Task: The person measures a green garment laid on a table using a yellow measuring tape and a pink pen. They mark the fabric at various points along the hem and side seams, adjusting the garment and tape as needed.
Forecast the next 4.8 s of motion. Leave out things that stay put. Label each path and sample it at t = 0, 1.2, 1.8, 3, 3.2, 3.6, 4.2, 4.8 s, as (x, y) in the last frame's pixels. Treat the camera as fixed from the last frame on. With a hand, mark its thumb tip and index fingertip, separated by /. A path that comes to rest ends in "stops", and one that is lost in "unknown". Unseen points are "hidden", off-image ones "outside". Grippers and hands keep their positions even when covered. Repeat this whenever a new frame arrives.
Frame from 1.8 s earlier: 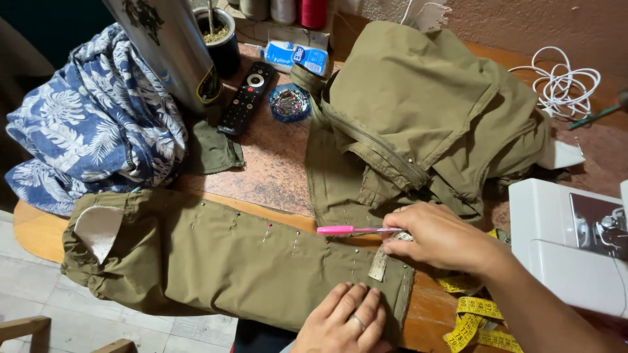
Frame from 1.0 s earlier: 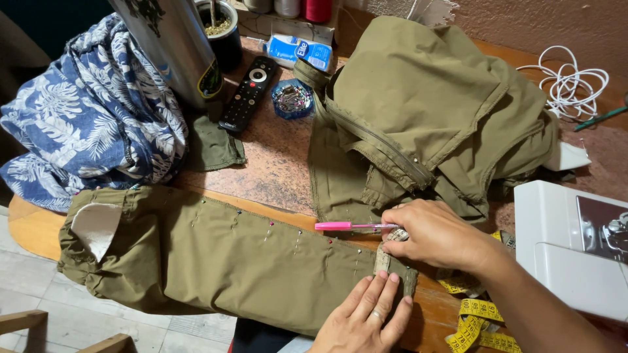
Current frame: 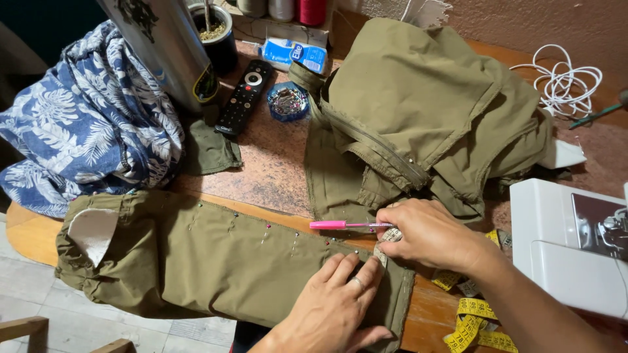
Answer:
pink pen: (353, 226) (344, 222) (341, 220) (342, 221) (342, 222) (345, 219) (470, 267) (449, 289)
yellow measuring tape: (469, 304) (469, 304) (470, 304) (470, 305) (470, 304) (470, 305) (430, 232) (437, 249)
left hand: (391, 335)/(378, 275) (381, 322)/(365, 266) (382, 319)/(364, 265) (381, 323)/(368, 263) (379, 322)/(363, 270) (377, 320)/(366, 267) (367, 288)/(370, 266) (366, 288)/(368, 270)
right hand: (384, 246)/(391, 238) (372, 241)/(378, 235) (369, 240)/(377, 233) (371, 240)/(373, 232) (370, 241)/(374, 233) (370, 239)/(375, 227) (415, 277)/(412, 273) (396, 284)/(398, 275)

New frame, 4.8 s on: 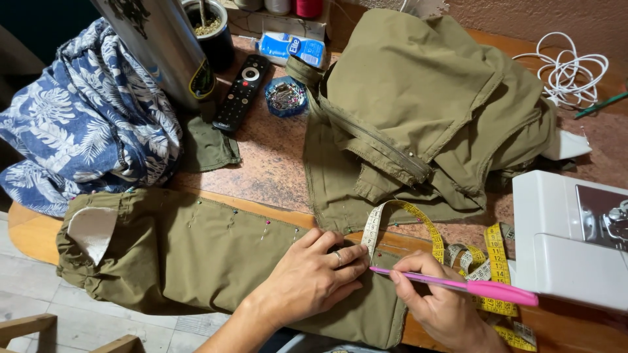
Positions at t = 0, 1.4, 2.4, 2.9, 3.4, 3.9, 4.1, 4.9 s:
pink pen: (449, 283) (455, 284) (545, 302) (566, 320) outside (486, 347) (465, 345) (437, 326)
yellow measuring tape: (437, 243) (436, 242) (441, 258) (448, 263) (459, 267) (482, 264) (474, 267) (475, 256)
left hand: (365, 283)/(367, 265) (365, 281)/(367, 263) (368, 276)/(371, 258) (376, 260)/(372, 257) (389, 324)/(390, 329) (337, 349)/outside (353, 308)/(351, 313) (397, 309)/(402, 294)
right hand: (395, 278)/(398, 270) (397, 279)/(400, 273) (505, 293)/(503, 289) (536, 309)/(533, 307) (496, 322)/(471, 316) (408, 349)/(420, 344) (446, 321)/(446, 312) (445, 296)/(437, 286)

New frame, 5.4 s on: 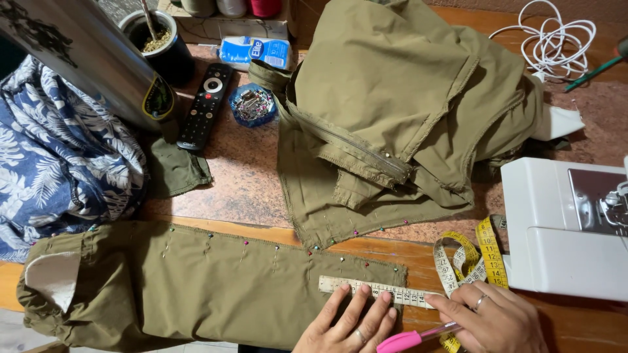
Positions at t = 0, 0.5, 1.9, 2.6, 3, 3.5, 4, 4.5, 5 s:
pink pen: (430, 333) (478, 327) (455, 287) (469, 287) (470, 288) (486, 287) (484, 289) (488, 286) (406, 290)
left hand: (394, 323)/(393, 308) (398, 328)/(400, 310) (399, 328)/(402, 308) (398, 329)/(402, 309) (398, 331)/(402, 310) (396, 330)/(402, 310) (391, 328)/(401, 310) (395, 322)/(402, 309) (363, 320)/(377, 308)
right hand: (446, 303)/(431, 296) (482, 327)/(462, 302) (403, 288)/(402, 280) (414, 288)/(414, 283) (415, 288)/(415, 283) (432, 287)/(430, 285) (428, 288)/(429, 287) (432, 286)/(433, 289) (406, 306)/(409, 292)

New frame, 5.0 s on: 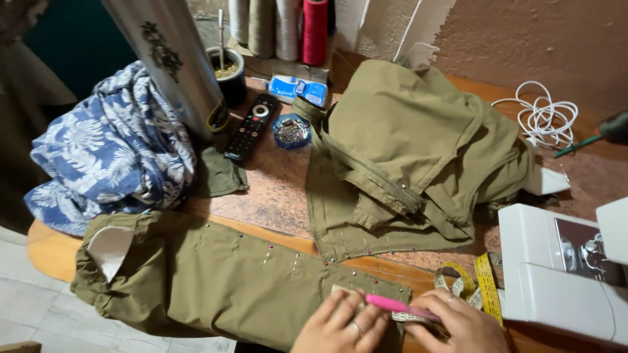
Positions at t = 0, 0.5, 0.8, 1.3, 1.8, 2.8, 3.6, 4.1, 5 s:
pink pen: (410, 310) (429, 230) (378, 130) (444, 84) (432, 178) (352, 115) (464, 143) (471, 142) (383, 152)
yellow measuring tape: (461, 280) (438, 288) (455, 315) (457, 262) (442, 283) (426, 271) (439, 262) (439, 258) (388, 231)
olive green zippered garment: (412, 157) (412, 157) (419, 144) (409, 156) (412, 148) (420, 146) (416, 155) (411, 150) (418, 144)
left hand: (374, 325)/(387, 314) (343, 214)/(345, 201) (362, 163)/(359, 167) (376, 172)/(374, 170) (359, 152)/(362, 163) (354, 174)/(356, 173) (346, 166)/(352, 172) (353, 192)/(328, 188) (349, 171)/(350, 176)
right hand: (409, 324)/(413, 312) (442, 261)/(434, 256) (365, 161)/(376, 146) (421, 120)/(433, 128) (406, 202)/(409, 203) (344, 162)/(363, 132) (423, 187)/(434, 172) (440, 177)/(439, 171) (374, 169)/(388, 163)

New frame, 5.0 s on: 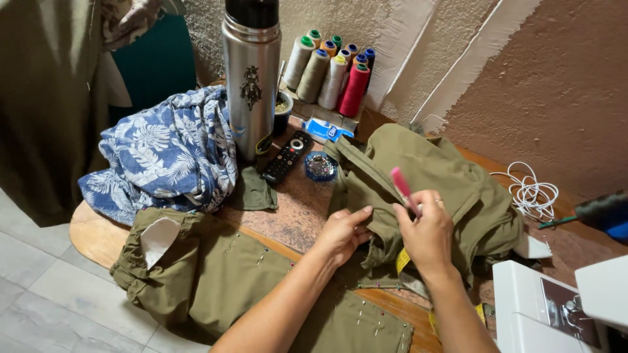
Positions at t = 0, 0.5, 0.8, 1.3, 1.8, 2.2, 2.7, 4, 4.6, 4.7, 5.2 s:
pink pen: (407, 195) (380, 203) (378, 185) (392, 181) (426, 185) (383, 230) (431, 208) (423, 249) (421, 252) (421, 252) (428, 247)
yellow measuring tape: (404, 263) (415, 285) (422, 281) (425, 281) (431, 282) (394, 293) (406, 270) (403, 309) (407, 307) (408, 306) (414, 308)
left hand: (373, 207)/(371, 212) (373, 212)/(370, 212) (379, 211)/(382, 207) (375, 212)/(376, 203) (371, 202)/(368, 210) (374, 206)/(361, 210) (361, 197)/(369, 206) (362, 230)/(358, 224) (366, 218)/(351, 221) (366, 219)/(352, 221) (367, 214)/(365, 214)
right hand: (397, 208)/(411, 205) (378, 209)/(380, 202) (376, 206)/(379, 202) (394, 194)/(402, 195) (413, 207)/(401, 196) (396, 252)/(369, 234) (404, 228)/(392, 206) (400, 267)/(389, 245) (407, 273)/(408, 273) (408, 272)/(409, 271) (406, 266)/(407, 258)

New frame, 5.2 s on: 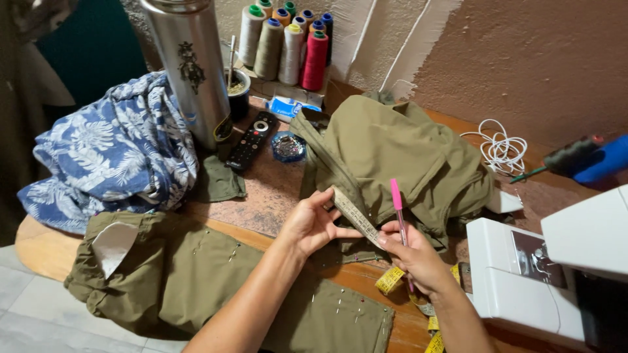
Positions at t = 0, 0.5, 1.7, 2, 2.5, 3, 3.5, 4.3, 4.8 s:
pink pen: (400, 218) (405, 226) (399, 228) (397, 231) (393, 232) (392, 231) (392, 231) (399, 230) (407, 233)
left hand: (335, 192)/(334, 193) (331, 190)/(317, 201) (341, 203)/(328, 204) (339, 199)/(330, 200) (335, 194)/(335, 192) (334, 192)/(332, 191) (333, 192)/(333, 189) (344, 206)/(337, 203) (337, 197)/(324, 205)

